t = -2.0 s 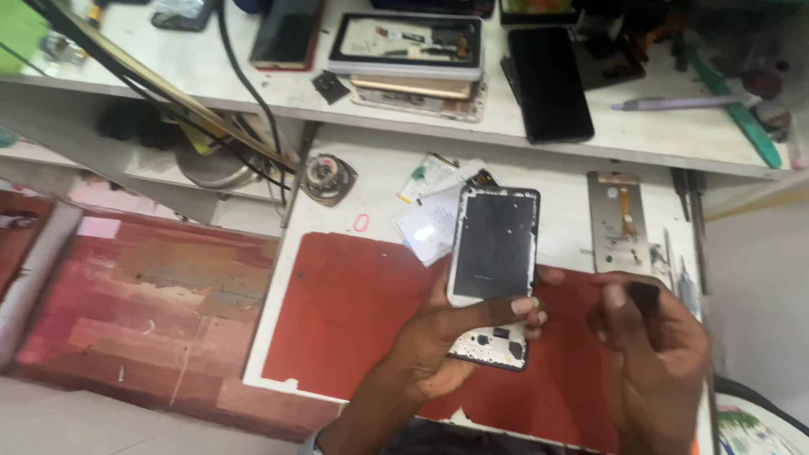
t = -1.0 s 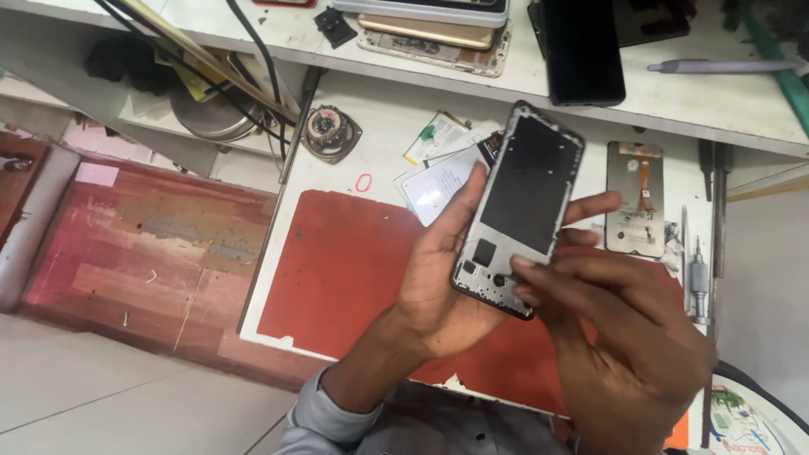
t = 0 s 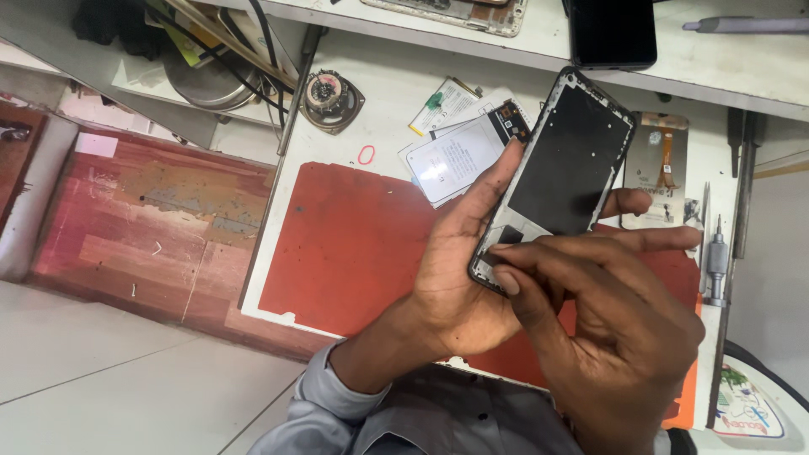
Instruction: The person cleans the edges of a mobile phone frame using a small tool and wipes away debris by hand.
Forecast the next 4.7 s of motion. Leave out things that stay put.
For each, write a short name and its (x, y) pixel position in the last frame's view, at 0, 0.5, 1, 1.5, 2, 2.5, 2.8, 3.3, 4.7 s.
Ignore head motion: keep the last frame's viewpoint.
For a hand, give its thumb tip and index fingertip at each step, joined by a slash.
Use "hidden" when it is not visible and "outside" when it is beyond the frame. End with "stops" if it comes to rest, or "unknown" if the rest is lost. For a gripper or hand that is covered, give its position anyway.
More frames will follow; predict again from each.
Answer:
black and silver phone frame: (554, 185) (556, 185) (543, 189) (542, 192) (537, 192) (530, 204) (515, 202) (501, 200) (528, 195)
small black scraper blade: (490, 259) (491, 261) hidden hidden hidden hidden hidden hidden (713, 206)
left hand: (502, 146)/(620, 161) (505, 167)/(619, 206) (492, 155)/(604, 202) (492, 156)/(573, 184) (487, 163)/(591, 214) (485, 162)/(593, 168) (467, 161)/(579, 155) (456, 163)/(558, 151) (475, 157)/(581, 129)
right hand: (505, 269)/(521, 247) (497, 275)/(514, 248) (491, 277)/(497, 254) (495, 272)/(507, 240) (497, 279)/(503, 248) (657, 263)/(644, 250) (678, 241)/(662, 233) (633, 257)/(622, 284) (713, 233)/(773, 200)

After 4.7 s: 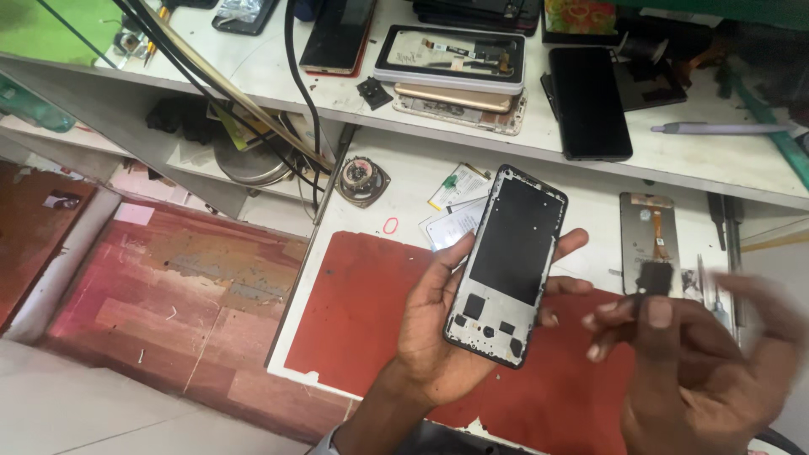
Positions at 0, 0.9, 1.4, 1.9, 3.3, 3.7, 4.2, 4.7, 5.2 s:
black and silver phone frame: (506, 265) (515, 263) (501, 281) (511, 254) (517, 257) (520, 258) (518, 260) (521, 263) (522, 269)
small black scraper blade: (655, 278) hidden hidden (476, 297) (466, 304) (461, 305) (462, 308) (468, 302) (470, 304)
left hand: (462, 234)/(545, 214) (451, 232)/(544, 240) (459, 300)/(533, 280) (384, 241)/(510, 193) (455, 240)/(496, 272) (466, 246)/(502, 261) (467, 252)/(500, 270) (468, 256)/(531, 293) (471, 265)/(526, 295)
right hand: (656, 301)/(701, 274) (596, 323)/(590, 328) (618, 304)/(619, 295) (491, 314)/(500, 292) (481, 319)/(489, 298) (465, 317)/(478, 295) (466, 318)/(479, 293) (472, 314)/(483, 291) (463, 330)/(471, 304)

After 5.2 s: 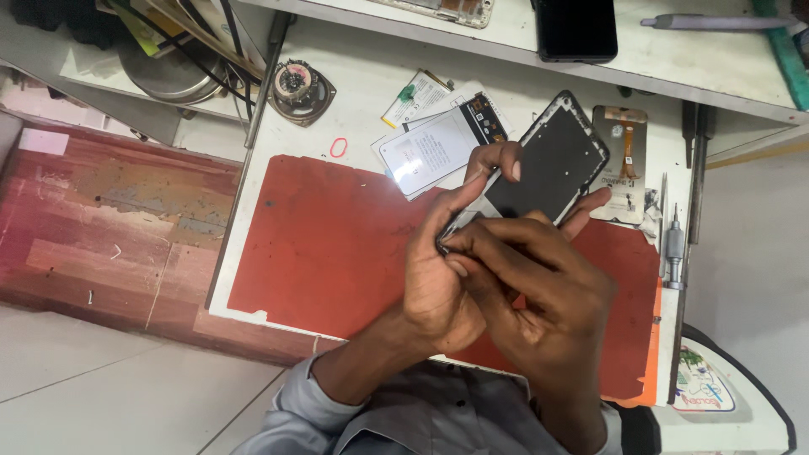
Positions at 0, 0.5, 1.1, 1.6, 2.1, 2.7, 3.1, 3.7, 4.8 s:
black and silver phone frame: (523, 188) (531, 192) (532, 197) (539, 191) (540, 199) (532, 203) (538, 207) (532, 205) (535, 224)
left hand: (462, 186)/(527, 218) (472, 180)/(529, 210) (463, 201)/(539, 204) (472, 196)/(520, 211) (479, 188)/(528, 229) (487, 186)/(509, 209) (489, 191)/(519, 210) (480, 190)/(504, 213) (491, 192)/(511, 217)
right hand: (455, 261)/(465, 231) (474, 249)/(485, 223) (468, 267)/(482, 238) (475, 255)/(493, 225) (466, 264)/(481, 235) (470, 261)/(481, 234) (472, 256)/(486, 227) (472, 251)/(487, 225) (487, 260)/(476, 238)

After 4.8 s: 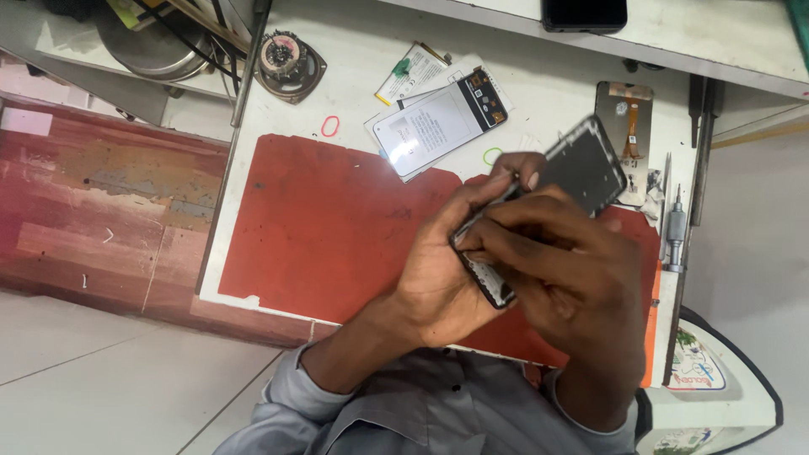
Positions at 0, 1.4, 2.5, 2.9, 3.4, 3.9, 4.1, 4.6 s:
black and silver phone frame: (540, 211) (539, 236) (520, 242) (519, 244) (519, 242) (518, 249) stops
small black scraper blade: hidden (635, 161) (465, 195) (465, 197) (457, 201) hidden hidden hidden
left hand: (493, 175)/(514, 203) (535, 320)/(499, 140) (521, 288)/(488, 156) (520, 291)/(493, 173) (510, 286)/(485, 190) (514, 292)/(485, 198) stops
right hand: (487, 248)/(476, 225) (635, 162)/(641, 162) (475, 211)/(487, 187) (474, 213)/(488, 190) (469, 211)/(475, 186) (462, 226)/(468, 204) (464, 224)/(468, 198) (460, 235)/(463, 214)

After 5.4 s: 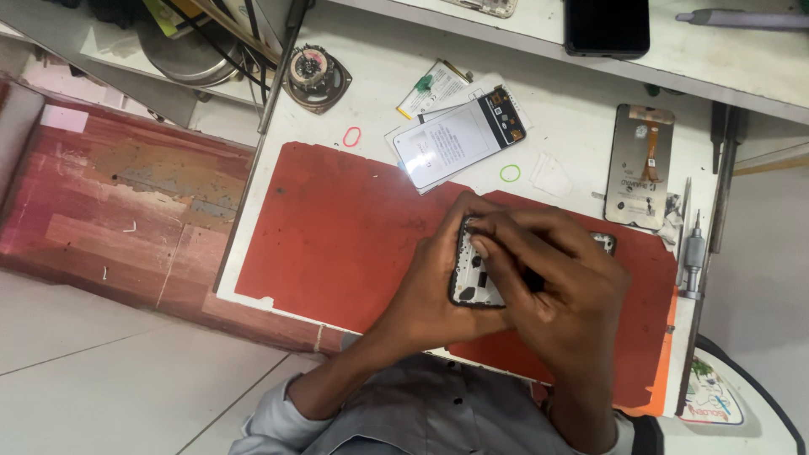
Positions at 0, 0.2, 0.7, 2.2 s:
black and silver phone frame: (531, 267) (532, 267) (529, 266) (467, 226)
left hand: (530, 308)/(502, 232) (528, 309)/(501, 230) (524, 308)/(498, 225) (484, 267)/(454, 189)
right hand: (484, 244)/(492, 217) (481, 240)/(492, 213) (473, 246)/(480, 220) (574, 228)/(570, 212)

